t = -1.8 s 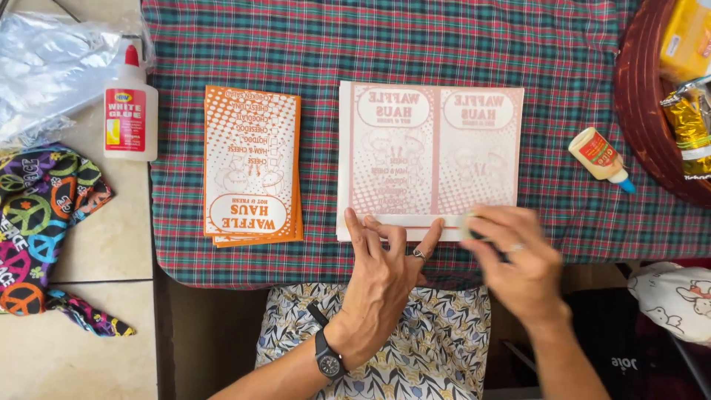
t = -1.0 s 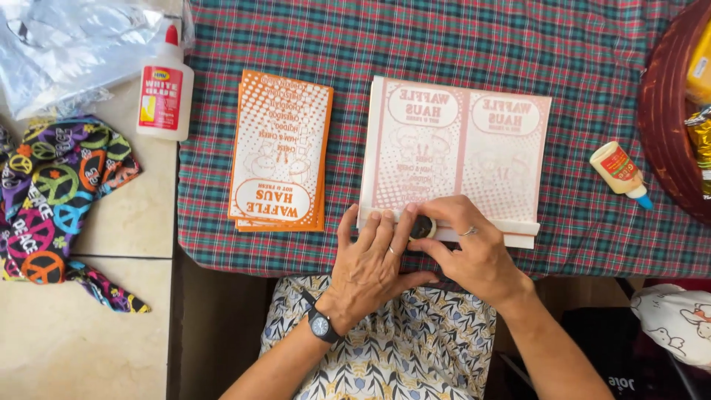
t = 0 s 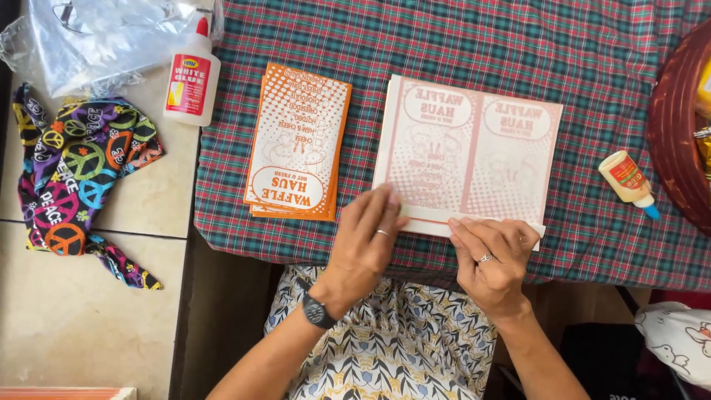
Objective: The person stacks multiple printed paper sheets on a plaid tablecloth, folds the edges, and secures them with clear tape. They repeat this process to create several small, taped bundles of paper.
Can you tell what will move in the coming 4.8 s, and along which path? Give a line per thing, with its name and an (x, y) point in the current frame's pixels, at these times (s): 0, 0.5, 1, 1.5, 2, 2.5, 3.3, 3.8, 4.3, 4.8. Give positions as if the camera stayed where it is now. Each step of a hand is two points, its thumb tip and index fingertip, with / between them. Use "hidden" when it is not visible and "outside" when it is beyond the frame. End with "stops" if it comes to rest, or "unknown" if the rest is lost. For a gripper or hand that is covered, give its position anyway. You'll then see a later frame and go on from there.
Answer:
small round cream jar with black top: (393, 203) (353, 191) (352, 190) (338, 184) stops
orange-printed Waffle Haus paper sheet: (472, 156) (477, 154) (479, 161) (478, 164) (478, 161) (516, 127) (466, 143) (460, 143) stops
left hand: (407, 215)/(399, 198) (367, 198)/(359, 183) (365, 198)/(358, 179) (384, 216)/(379, 224) (391, 206)/(386, 207) (431, 166)/(421, 125) (449, 230)/(454, 228) (491, 240)/(484, 231) (493, 218)/(484, 215) (491, 219)/(481, 216)
right hand: (450, 232)/(450, 224) (453, 231)/(455, 224) (456, 236)/(457, 228) (453, 235)/(456, 229) (438, 208)/(435, 209) (557, 203)/(539, 203) (516, 236)/(518, 228) (506, 229)/(506, 231) (518, 222)/(520, 223) (516, 222)/(519, 226)

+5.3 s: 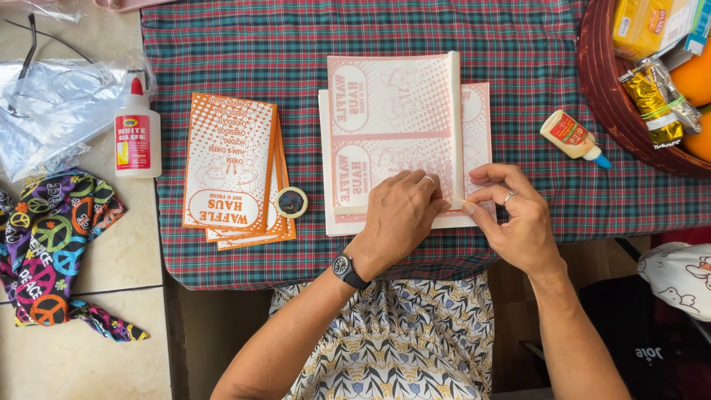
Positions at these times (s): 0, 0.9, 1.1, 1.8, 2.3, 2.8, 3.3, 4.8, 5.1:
left hand: (442, 200)/(433, 200) (445, 205)/(435, 203) (445, 204)/(436, 202) (445, 204)/(436, 203) (444, 200)/(432, 201) (440, 199)/(429, 201) (399, 211)/(384, 203) (346, 201)/(336, 210) (363, 217)/(361, 216)
right hand: (464, 200)/(466, 200) (465, 208)/(467, 209) (465, 205)/(468, 207) (466, 207)/(466, 207) (470, 209)/(479, 180) (477, 220)/(457, 210) (438, 243)/(434, 216) (425, 239)/(424, 208) (424, 237)/(411, 215)

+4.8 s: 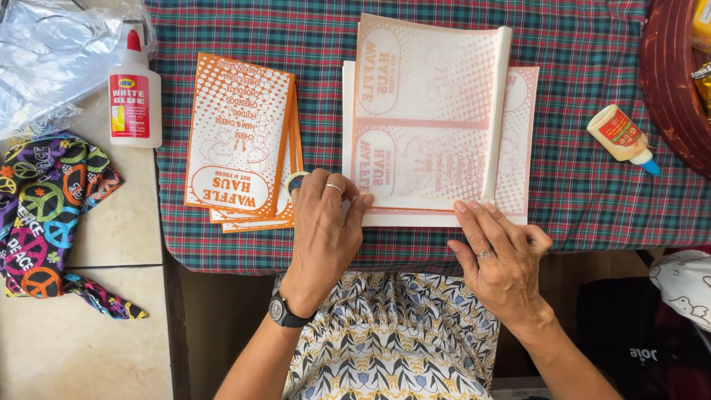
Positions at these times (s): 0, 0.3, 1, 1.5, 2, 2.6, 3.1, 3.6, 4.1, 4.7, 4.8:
small round cream jar with black top: (298, 184) (298, 184) (298, 184) (374, 195) (363, 200) (461, 208) (430, 207) (346, 200) (453, 218) (498, 228) (533, 221)
orange-printed Waffle Haus paper sheet: (428, 122) (427, 122) (425, 122) (427, 123) (432, 124) (428, 126) (424, 124) (421, 130) (430, 127) (435, 131) (440, 131)
left hand: (368, 193)/(356, 202) (386, 213)/(384, 211) (406, 234)/(394, 205) (387, 211)/(389, 196) (371, 225)/(370, 200) (474, 235)/(469, 204) (400, 220)/(396, 199) (375, 217)/(373, 193) (441, 246)/(419, 207) (445, 249)/(425, 212) (446, 249)/(424, 213)
right hand: (449, 240)/(454, 207) (449, 237)/(438, 213) (447, 232)/(441, 212) (447, 233)/(440, 211) (452, 232)/(445, 213) (495, 245)/(522, 204) (487, 239)/(510, 190) (486, 239)/(497, 192) (437, 228)/(454, 214) (473, 228)/(492, 220) (508, 218)/(529, 213)

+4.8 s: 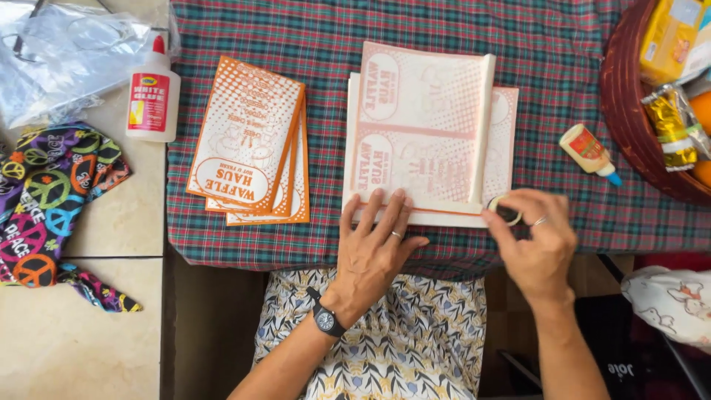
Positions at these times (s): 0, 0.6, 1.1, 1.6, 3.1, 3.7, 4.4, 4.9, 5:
small round cream jar with black top: (504, 210) (475, 122) (491, 136) stops
orange-printed Waffle Haus paper sheet: (423, 129) (401, 145) (392, 140) (375, 151) (405, 201) (388, 242) (403, 230) (408, 228) (411, 231)
left hand: (429, 235)/(410, 200) (435, 239)/(445, 229) (435, 231)/(436, 233) (431, 231)/(430, 243) (498, 201)/(493, 189) (508, 222)/(495, 232) (490, 221)/(481, 239) (506, 237)/(496, 262) (504, 241)/(497, 272)
right hand: (483, 209)/(501, 204) (448, 128)/(467, 115) (469, 141)/(488, 136) (490, 150)/(491, 157) (482, 192)/(465, 219) (458, 172)/(449, 192) (465, 159)/(466, 164) (467, 176)/(471, 174) (467, 180)/(472, 176)

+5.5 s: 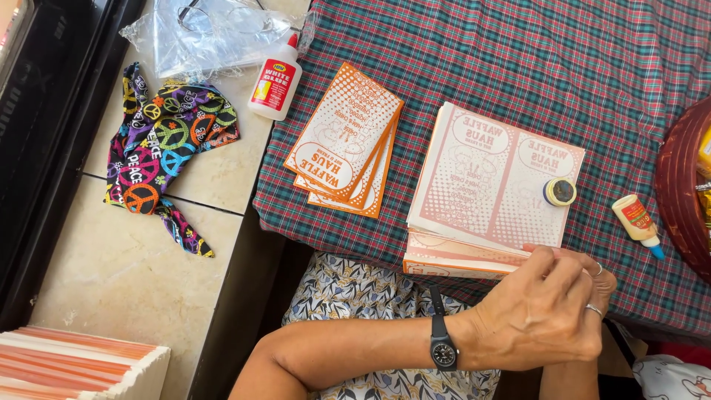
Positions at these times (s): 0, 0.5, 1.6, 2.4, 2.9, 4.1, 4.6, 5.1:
orange-printed Waffle Haus paper sheet: (472, 258) (468, 255) (504, 264) (508, 276) (523, 273) (500, 181) (498, 181) (494, 178)
left hand: (587, 292)/(569, 307) (569, 265)/(562, 253) (532, 236)/(531, 229) (524, 252)/(517, 241) (541, 251)/(538, 238) (460, 234)/(465, 232) (462, 225)/(471, 220) (459, 224)/(474, 184)
right hand: (535, 243)/(543, 228) (574, 280)/(575, 252) (553, 285)/(559, 281) (550, 288)/(578, 268) (561, 282)/(590, 265) (510, 245)/(500, 244) (510, 246)/(500, 244) (518, 238)/(518, 234)

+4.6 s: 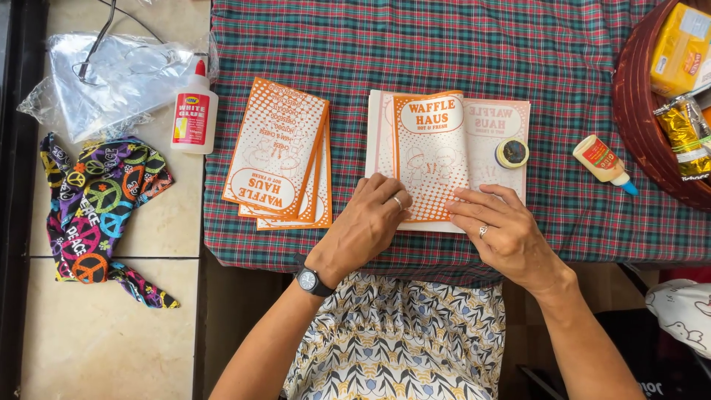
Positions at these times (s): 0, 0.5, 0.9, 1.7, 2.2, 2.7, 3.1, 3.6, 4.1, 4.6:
small round cream jar with black top: (511, 153) (511, 153) (508, 154) (499, 195) (455, 133) (430, 206) (501, 206) (480, 209) (456, 101) (529, 208)
left hand: (406, 211)/(414, 203) (406, 209)/(411, 164) (404, 209)/(410, 161) (400, 208)/(415, 167) (399, 208)/(427, 194) (402, 209)/(408, 150) (405, 216)/(412, 156) (404, 211)/(416, 168) (404, 209)/(408, 174) (407, 215)/(414, 191)
right hand: (459, 220)/(448, 221) (462, 211)/(461, 207) (492, 169)/(504, 150) (479, 206)/(487, 183) (444, 143)/(448, 121) (421, 215)/(424, 193) (486, 216)/(495, 192) (477, 214)/(484, 191) (440, 113)/(449, 93) (523, 213)/(533, 190)

